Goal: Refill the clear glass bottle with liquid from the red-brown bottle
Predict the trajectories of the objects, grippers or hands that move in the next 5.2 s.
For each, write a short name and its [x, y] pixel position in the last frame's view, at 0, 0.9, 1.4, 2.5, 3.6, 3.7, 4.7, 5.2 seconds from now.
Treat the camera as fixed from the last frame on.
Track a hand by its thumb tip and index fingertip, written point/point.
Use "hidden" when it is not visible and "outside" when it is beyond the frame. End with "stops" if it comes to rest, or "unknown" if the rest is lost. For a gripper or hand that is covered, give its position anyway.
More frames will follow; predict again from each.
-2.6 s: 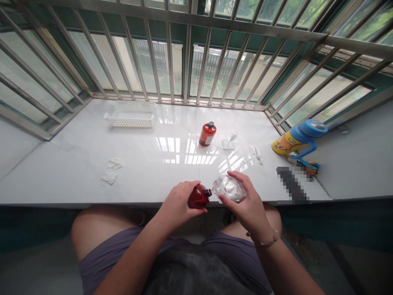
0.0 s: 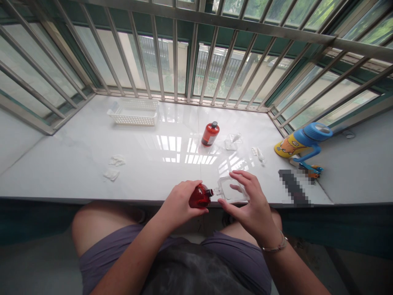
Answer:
clear square glass bottle: [233, 190] [232, 190] [232, 190] [230, 190] [228, 189] [228, 189] stops
right hand: [223, 199]/[229, 176] [223, 198]/[229, 174] [223, 197]/[229, 174] [222, 198]/[228, 174] [221, 199]/[224, 174] [221, 199]/[224, 175] [222, 198]/[222, 175] [222, 197]/[221, 175]

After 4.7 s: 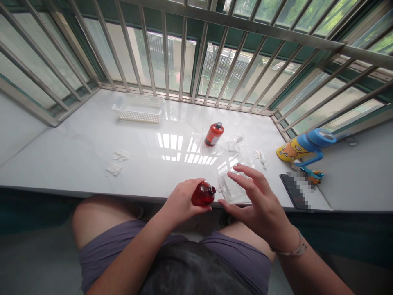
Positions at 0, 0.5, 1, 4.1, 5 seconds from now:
red-brown open bottle: [203, 194] [203, 194] [204, 194] [152, 166] [152, 166]
clear square glass bottle: [233, 188] [232, 188] [231, 188] [263, 180] [263, 180]
white tissue: [120, 156] [120, 156] [120, 156] [120, 154] [203, 223]
left hand: [210, 210]/[207, 182] [210, 210]/[207, 182] [211, 211]/[207, 182] [120, 152]/[116, 153] [193, 217]/[191, 219]
right hand: [227, 198]/[230, 174] [227, 196]/[228, 174] [226, 198]/[225, 175] [275, 198]/[281, 189] [200, 222]/[195, 219]

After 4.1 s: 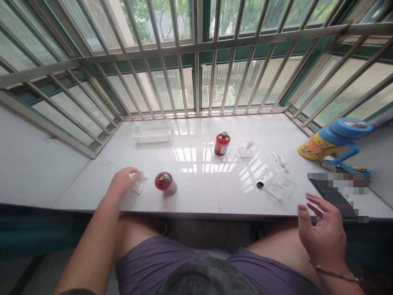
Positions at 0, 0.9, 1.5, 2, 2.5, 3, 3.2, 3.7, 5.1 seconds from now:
white tissue: [140, 175] [217, 239] [221, 233] [226, 234] [224, 227] [223, 226] [224, 227] [223, 223] [263, 201]
left hand: [140, 174]/[137, 174] [208, 232]/[206, 234] [211, 224]/[212, 227] [218, 231]/[217, 233] [211, 221]/[209, 225] [210, 220]/[208, 218] [207, 221]/[204, 220] [211, 223]/[208, 226] [132, 215]/[120, 214]
right hand: [298, 206]/[306, 195] [215, 236]/[210, 233] [224, 227]/[222, 236] [229, 228]/[227, 236] [234, 221]/[229, 225] [233, 223]/[231, 221] [237, 224]/[236, 223] [230, 221]/[230, 220] [264, 206]/[260, 202]

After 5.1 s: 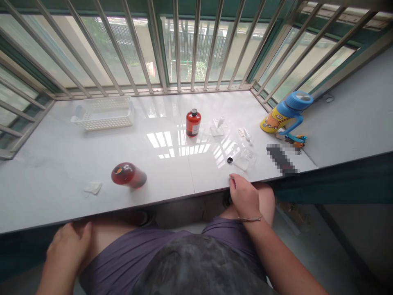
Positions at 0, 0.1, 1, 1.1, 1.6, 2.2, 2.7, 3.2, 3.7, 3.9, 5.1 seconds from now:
white tissue: [232, 177] [214, 180] [228, 171] [224, 171] [171, 200] [207, 166] [191, 171] [201, 160] [210, 149] [211, 142] [172, 159]
right hand: [233, 180]/[229, 177] [217, 184]/[212, 181] [231, 171]/[231, 168] [225, 172]/[223, 169] [174, 202]/[168, 200] [208, 168]/[204, 166] [194, 172]/[189, 169] [184, 177]/[179, 174] [209, 150]/[206, 145] [212, 144]/[211, 140] [176, 165]/[172, 163]

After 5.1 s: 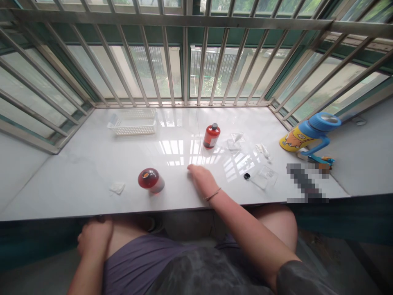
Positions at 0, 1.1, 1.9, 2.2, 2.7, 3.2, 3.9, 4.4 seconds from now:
red-brown open bottle: [150, 180] [150, 180] [150, 180] [150, 180] [150, 180] [151, 180] [169, 185] [177, 183]
clear square glass bottle: [265, 178] [265, 178] [265, 178] [265, 178] [265, 178] [265, 176] [219, 186] [216, 185]
white tissue: [189, 168] [242, 155] [191, 167] [145, 152] stops
right hand: [194, 174]/[189, 172] [249, 158]/[245, 154] [191, 170]/[189, 163] [154, 166]/[149, 153] [236, 182]/[234, 177] [258, 178]/[272, 167] [217, 189]/[220, 172] [244, 177]/[244, 171]

